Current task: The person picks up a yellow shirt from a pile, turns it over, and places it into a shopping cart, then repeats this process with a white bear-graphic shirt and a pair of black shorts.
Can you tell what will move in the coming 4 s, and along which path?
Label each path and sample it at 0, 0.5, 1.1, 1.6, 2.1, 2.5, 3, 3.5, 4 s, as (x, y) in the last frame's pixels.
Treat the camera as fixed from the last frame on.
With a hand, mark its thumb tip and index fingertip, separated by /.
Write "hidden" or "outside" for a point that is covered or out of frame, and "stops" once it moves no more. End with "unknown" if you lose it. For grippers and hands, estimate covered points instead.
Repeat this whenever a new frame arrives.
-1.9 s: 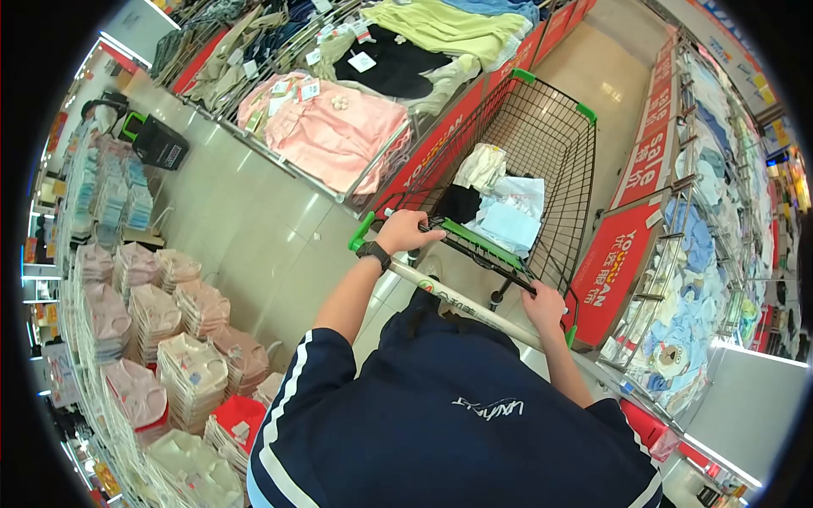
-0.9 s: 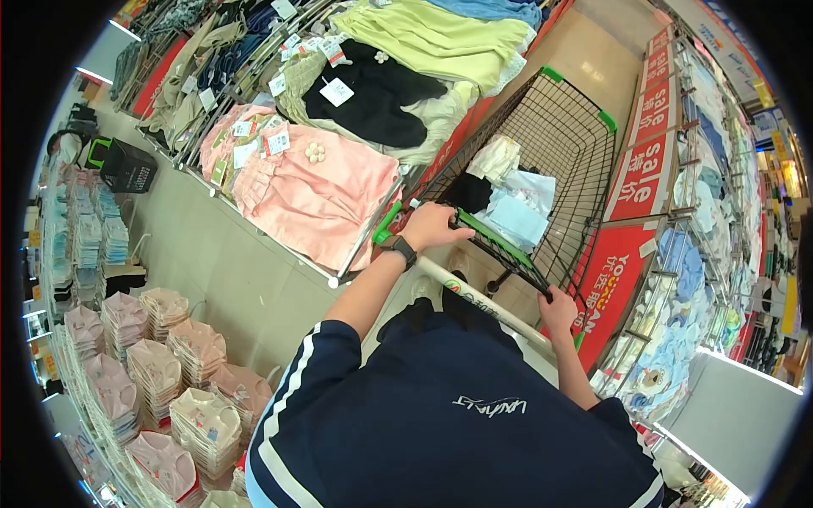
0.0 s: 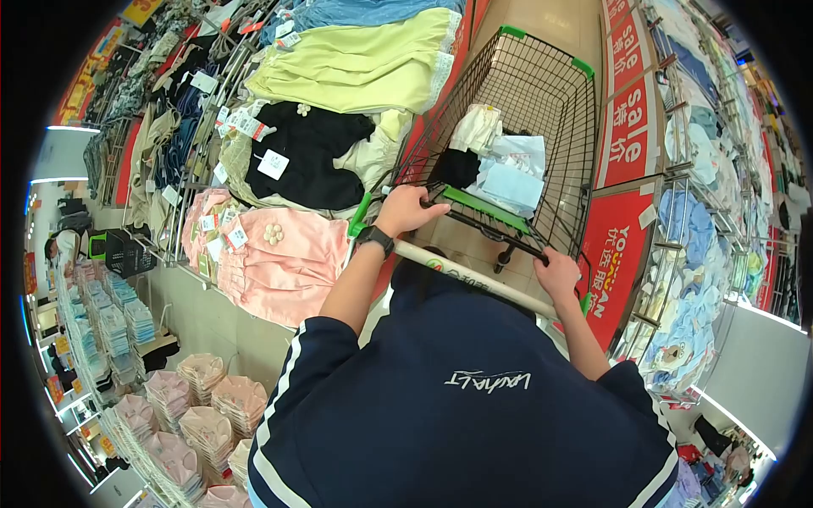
wire shopping cart with green trim: (511, 150) (494, 132) (522, 121) (527, 120) (515, 126) (476, 97) stops
left hand: (447, 210)/(422, 205) (452, 185)/(430, 180) (460, 176)/(437, 172) (470, 172)/(443, 170) (454, 169)/(447, 159) (366, 171)/(360, 168) (330, 196)/(336, 199) (299, 205)/(302, 202) (288, 193)/(306, 191)
right hand: (537, 258)/(546, 259) (542, 233)/(552, 238) (552, 229)/(559, 230) (558, 221)/(565, 224) (561, 215)/(569, 218) (528, 163)/(529, 153) (350, 133)/(348, 121) (379, 117)/(376, 107) (353, 168)/(323, 167)

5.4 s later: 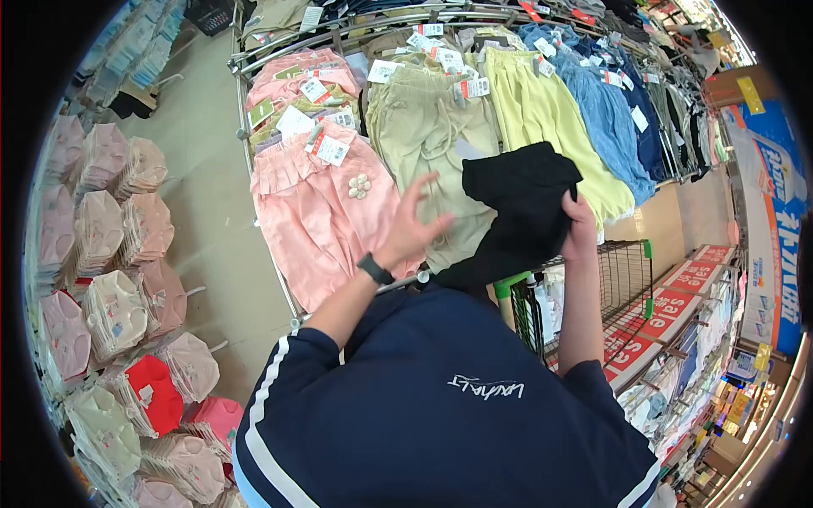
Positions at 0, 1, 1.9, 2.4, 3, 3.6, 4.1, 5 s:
black shorts with white flower: (523, 206) (504, 194) (488, 218) (469, 221) (497, 206) (492, 240) (484, 238) (462, 231)
left hand: (452, 219)/(438, 177) (436, 158)/(451, 154) (481, 222)/(488, 207) (434, 174)/(445, 166) (476, 152)/(489, 145) (497, 239)/(502, 217) (504, 243)/(513, 220) (484, 236)/(500, 214)
right hand: (566, 190)/(549, 173) (599, 186)/(586, 171) (530, 255)/(530, 223) (568, 213)/(555, 203) (638, 206)/(619, 197) (615, 252)/(600, 243) (624, 268)/(603, 254) (635, 276)/(619, 253)

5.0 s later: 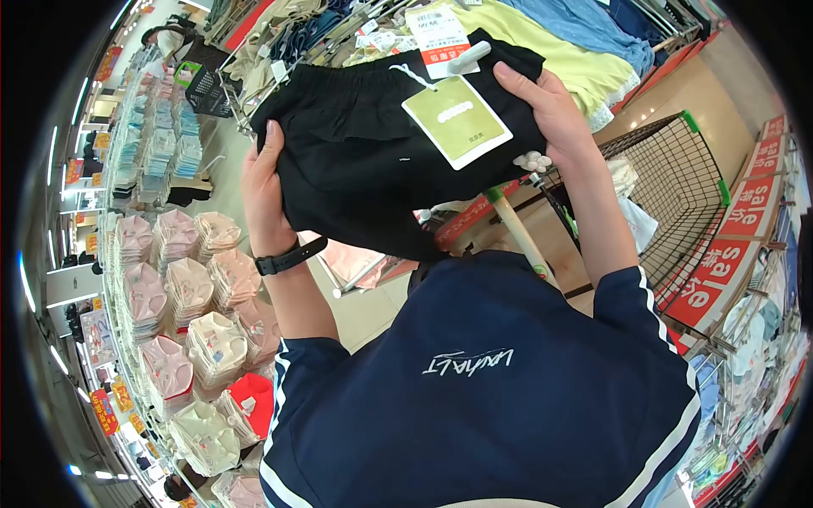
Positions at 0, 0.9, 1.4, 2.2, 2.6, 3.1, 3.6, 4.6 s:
black shorts with white flower: (387, 146) (376, 181) (432, 146) (416, 138) (435, 142) (414, 138) (406, 152) (407, 130)
left hand: (268, 123)/(298, 107) (290, 148)/(329, 124) (358, 132)/(367, 113) (336, 127)/(360, 117) (392, 144)/(402, 127) (366, 144)/(382, 135) (356, 156)/(369, 145) (303, 148)/(319, 147)
right hand: (502, 66)/(482, 64) (448, 210)/(430, 184) (511, 83)/(485, 89) (465, 126)/(451, 109) (462, 99)/(451, 95) (461, 116)/(452, 101) (454, 128)/(449, 116) (506, 130)/(475, 109)

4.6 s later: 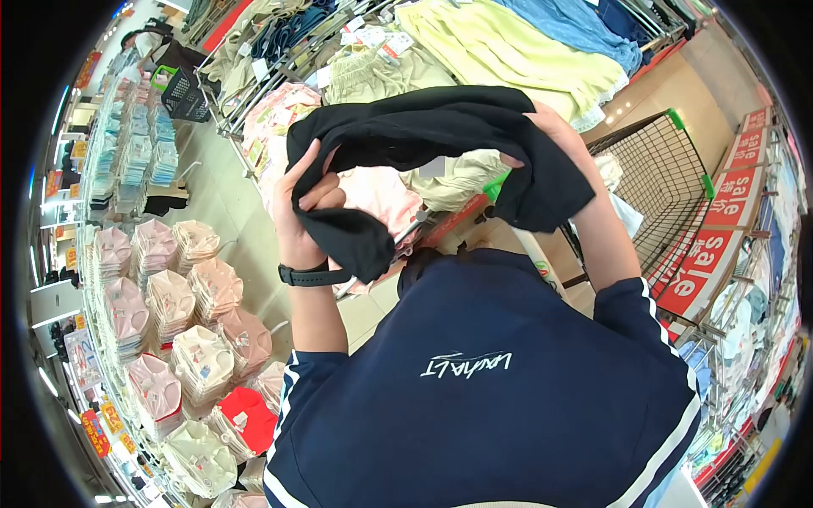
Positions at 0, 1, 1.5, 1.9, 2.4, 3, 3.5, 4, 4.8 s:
black shorts with white flower: (426, 130) (387, 143) (429, 145) (442, 145) (445, 138) (475, 155) (461, 155) (481, 166) (466, 168)
left hand: (307, 146)/(326, 146) (392, 138)/(357, 111) (351, 126)/(356, 106) (347, 129)/(371, 114) (340, 139)/(353, 124) (455, 170)/(456, 161) (465, 170)/(456, 150) (444, 161)/(440, 141) (374, 152)/(377, 150)
right hand: (527, 133)/(495, 110) (534, 196)/(475, 96) (505, 106)/(488, 97) (535, 88)/(507, 87) (538, 101)/(514, 93) (520, 177)/(490, 136) (501, 182)/(480, 156) (540, 149)/(522, 136) (544, 136)/(529, 115)

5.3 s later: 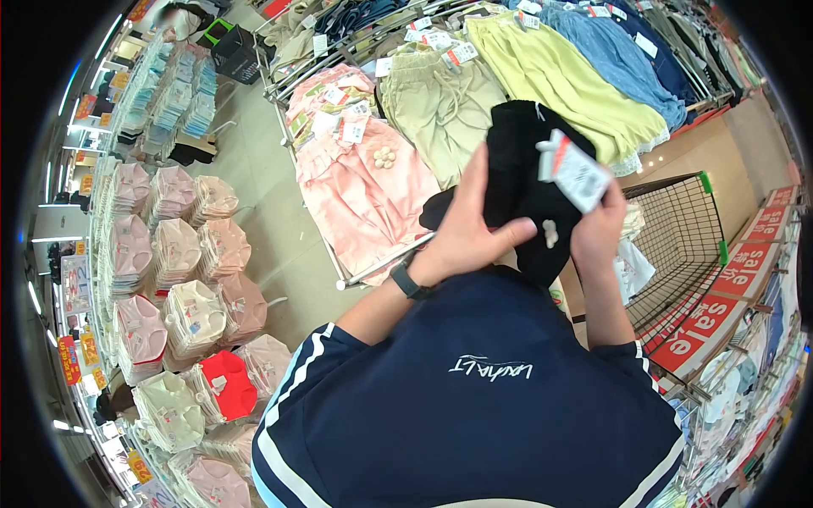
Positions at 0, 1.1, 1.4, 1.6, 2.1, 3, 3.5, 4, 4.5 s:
black shorts with white flower: (527, 184) (497, 190) (527, 216) (508, 192) (519, 185) (562, 195) (528, 172) (524, 144) (550, 189)
left hand: (530, 230)/(483, 149) (489, 187)/(502, 172) (513, 193)/(523, 177) (457, 156)/(468, 145) (451, 139)/(463, 130) (535, 223)/(495, 115) (466, 147)/(475, 142) (430, 132)/(435, 112) (535, 187)/(539, 158)
right hand: (579, 183)/(581, 157) (566, 176)/(558, 139) (560, 177)/(529, 167) (586, 162)/(574, 149) (603, 163)/(590, 150) (583, 162)/(577, 145) (622, 116)/(603, 114) (624, 149)/(610, 135) (510, 245)/(516, 202)

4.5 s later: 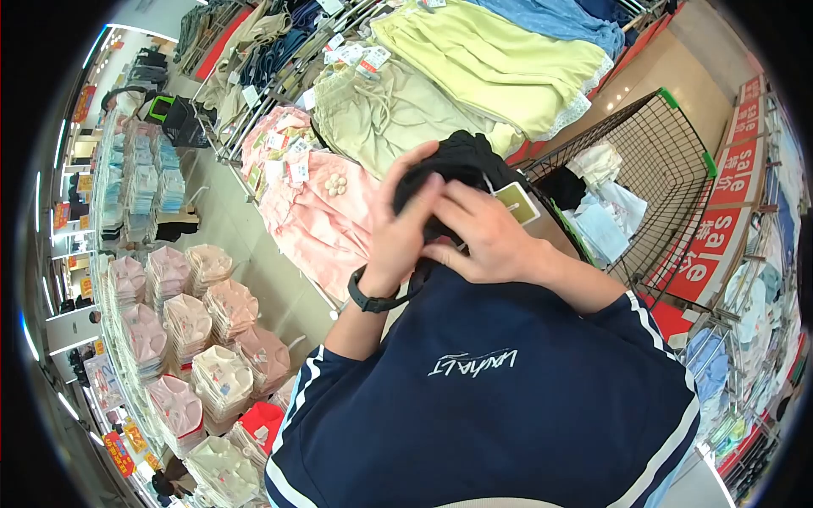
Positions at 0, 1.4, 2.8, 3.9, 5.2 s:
black shorts with white flower: (457, 175) (424, 206) (415, 212) (398, 175) (363, 143)
left hand: (437, 180)/(436, 147) (441, 189)/(427, 171) (422, 193)/(411, 172) (337, 148)/(349, 142) (241, 101)/(266, 74)
right hand: (438, 244)/(424, 203) (495, 165)/(452, 175) (491, 170)/(481, 154) (488, 132)/(464, 136) (436, 178)/(414, 138)

